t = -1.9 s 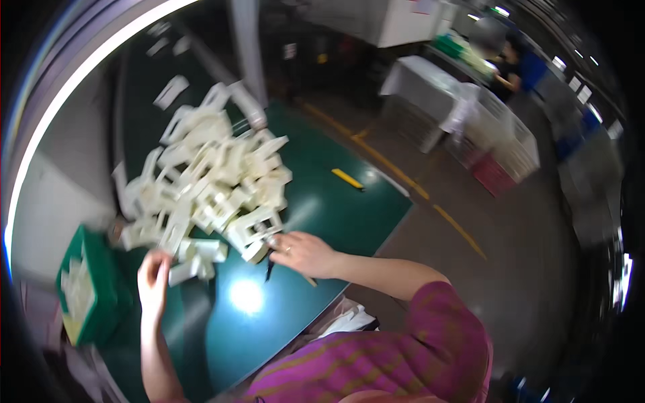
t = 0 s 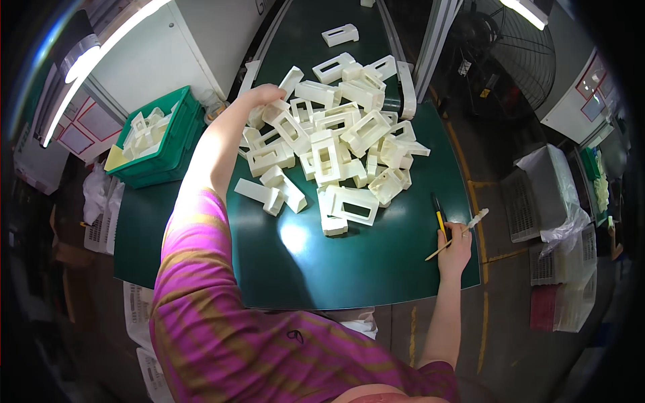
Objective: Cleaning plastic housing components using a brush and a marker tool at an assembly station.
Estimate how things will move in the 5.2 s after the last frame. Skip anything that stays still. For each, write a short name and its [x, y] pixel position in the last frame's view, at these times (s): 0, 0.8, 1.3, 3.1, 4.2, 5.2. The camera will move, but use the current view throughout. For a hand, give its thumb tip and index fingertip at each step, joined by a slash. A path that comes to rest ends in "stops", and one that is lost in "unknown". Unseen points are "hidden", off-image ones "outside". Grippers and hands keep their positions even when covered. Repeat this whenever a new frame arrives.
wooden stick brush with white wrapped tip: [459, 235] [463, 238] hidden [403, 127] [392, 116] outside
pile of white plastic housings: [335, 136] [337, 142] [329, 146] [318, 191] [301, 179] [299, 175]
left hand: [283, 93]/[279, 100] [274, 111]/[270, 99] [273, 86]/[274, 85] [285, 125]/[284, 110] [275, 128]/[292, 111] unknown

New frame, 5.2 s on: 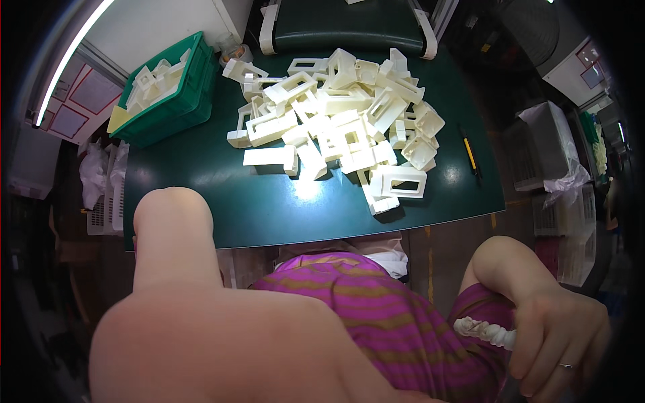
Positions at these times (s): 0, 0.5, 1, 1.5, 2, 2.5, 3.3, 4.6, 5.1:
wooden stick brush with white wrapped tip: [494, 334] [500, 334] [510, 241] [507, 197] [480, 149] [484, 156] [403, 32] [494, 177] [488, 156]
white plastic housing: hidden hidden hidden hidden hidden hidden hidden [320, 215] [334, 235]

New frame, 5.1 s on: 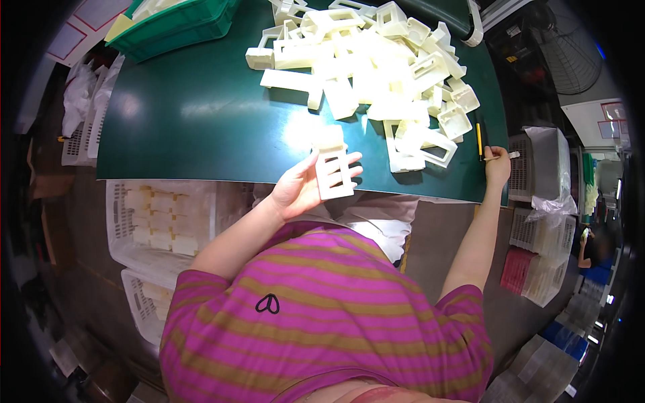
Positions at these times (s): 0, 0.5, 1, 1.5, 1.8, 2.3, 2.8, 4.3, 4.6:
wooden stick brush with white wrapped tip: [501, 157] [446, 241] [415, 249] [410, 249] [411, 245] [406, 252] [398, 258] [431, 224] [476, 192]
black marker-like trimming tool: hidden [439, 224] [393, 231] [388, 228] [394, 227] [404, 257] [394, 258] [438, 235] [473, 198]
white plastic housing: [350, 187] [355, 208] [359, 222] [362, 234] [362, 233] [363, 227] [359, 224] [301, 177] [276, 161]
right hand: [487, 147]/[492, 150] [435, 236]/[438, 218] [398, 247]/[401, 230] [393, 248]/[395, 229] [398, 244]/[400, 226] [419, 251]/[403, 243] [406, 245]/[393, 249] [448, 216]/[430, 223] [497, 202]/[477, 179]

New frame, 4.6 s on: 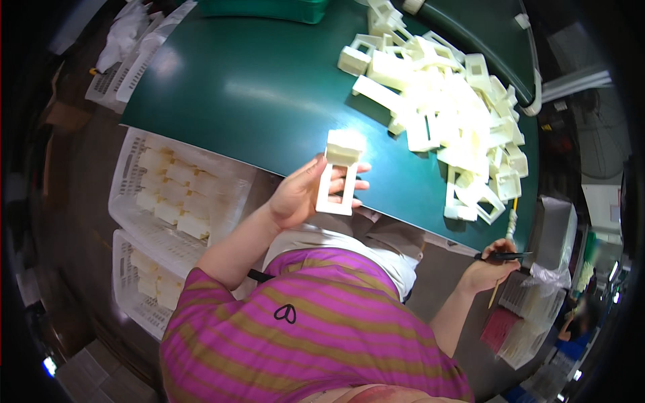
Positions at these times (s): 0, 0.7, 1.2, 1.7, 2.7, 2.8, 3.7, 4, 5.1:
wooden stick brush with white wrapped tip: [505, 252] [500, 251] [474, 246] [519, 242] [462, 266] [463, 274] [440, 297] [445, 300] [436, 294]
black marker-like trimming tool: [501, 257] [495, 248] [478, 225] [513, 247] [458, 265] [457, 276] [433, 281] [435, 284] [422, 270]
white plastic housing: [341, 172] [180, 69] [183, 80] stops
white plastic housing: [481, 198] [481, 198] [482, 198] [489, 218] [424, 267] [420, 269] [403, 274] stops
left hand: [323, 151]/[353, 150] [178, 68]/[170, 66] [239, 74]/[241, 52] [413, 234]/[430, 211] [436, 257]/[441, 248] [431, 259]/[438, 250] [402, 251]/[416, 256] [403, 251]/[416, 256] [400, 270]/[406, 256]
right hand: [521, 265]/[509, 240] [509, 246]/[504, 233] [470, 228]/[487, 219] [510, 225]/[519, 225] [455, 258]/[464, 253] [456, 263]/[464, 257] [430, 288]/[437, 273] [432, 292]/[439, 278] [424, 286]/[431, 273]

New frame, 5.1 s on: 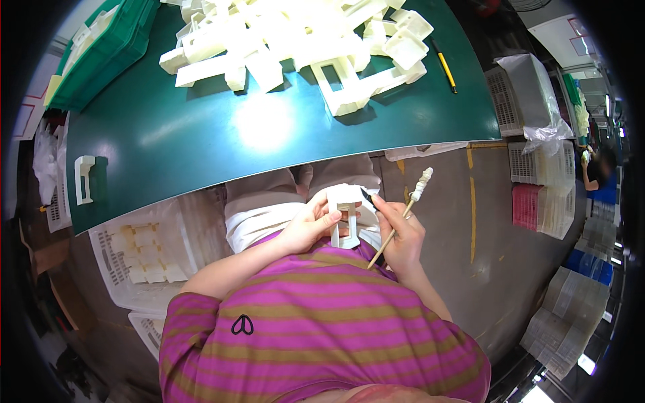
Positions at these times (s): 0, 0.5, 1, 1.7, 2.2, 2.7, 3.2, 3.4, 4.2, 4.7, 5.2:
wooden stick brush with white wrapped tip: [402, 217] [403, 211] [409, 194] [364, 199] [392, 197] [377, 118] [417, 183] [413, 206] [384, 210] [392, 203] [391, 208]
black marker-like trimming tool: [370, 199] [406, 223] [412, 199] [364, 206] [403, 211] [358, 105] [421, 187] [409, 203] [367, 200] [381, 194] [379, 195]
white plastic housing: [345, 215] [344, 201] [216, 162] [82, 118] [79, 133] stops
white plastic housing: [340, 87] [340, 87] [340, 87] [340, 87] [340, 87] [335, 90] [320, 194] [333, 204] [337, 215] [341, 217] [299, 209]
left hand: [339, 213]/[347, 193] [343, 212]/[340, 175] [218, 153]/[218, 127] [86, 111]/[78, 119] [163, 161]/[141, 136] [303, 193]/[309, 166] [309, 187]/[328, 154] [313, 180]/[344, 172] [330, 198]/[349, 187] [334, 214]/[353, 192] [307, 185]/[321, 186]
right hand: [384, 214]/[381, 197] [421, 210]/[400, 200] [416, 181]/[405, 189] [363, 184]/[356, 198] [426, 198]/[386, 198] [363, 113]/[363, 92] [399, 191]/[401, 183] [406, 207]/[397, 197] [372, 210]/[372, 194] [384, 201]/[384, 189] [381, 202]/[379, 187]

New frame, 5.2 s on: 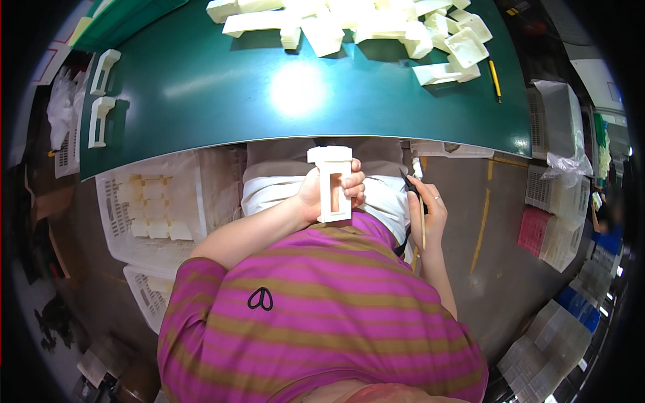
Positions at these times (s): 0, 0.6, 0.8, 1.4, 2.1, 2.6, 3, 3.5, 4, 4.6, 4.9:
wooden stick brush with white wrapped tip: [420, 201] [404, 205] [407, 202] [439, 202] [434, 197] [444, 195] [468, 138] [489, 62] [417, 79] [363, 100] [458, 155]
black marker-like trimming tool: [411, 186] [390, 188] [395, 186] [436, 207] [431, 200] [445, 213] [458, 154] [499, 87] [421, 91] [347, 118] [444, 166]
white plastic housing: [333, 183] [333, 181] [340, 185] [370, 95] [370, 93] [370, 92] [391, 137] [400, 48] hidden hidden hidden
white plastic housing: [261, 24] [261, 24] [261, 24] [261, 24] [261, 24] [261, 24] [261, 24] [261, 24] [261, 24] [287, 31] [327, 112]
left hand: [344, 161]/[358, 165] [346, 160]/[351, 172] [352, 163]/[362, 177] [387, 70]/[393, 86] [381, 63]/[394, 79] [379, 62]/[391, 79] [414, 132]/[417, 148] [325, 29]/[390, 48] unknown
right hand: [411, 194]/[412, 179] [393, 196]/[393, 182] [397, 192]/[396, 178] [451, 197]/[429, 188] [444, 188]/[422, 183] [459, 217]/[431, 200] [431, 150]/[449, 130] [454, 66]/[470, 63] [394, 86]/[392, 74] [355, 119]/[334, 105] [426, 159]/[429, 139]

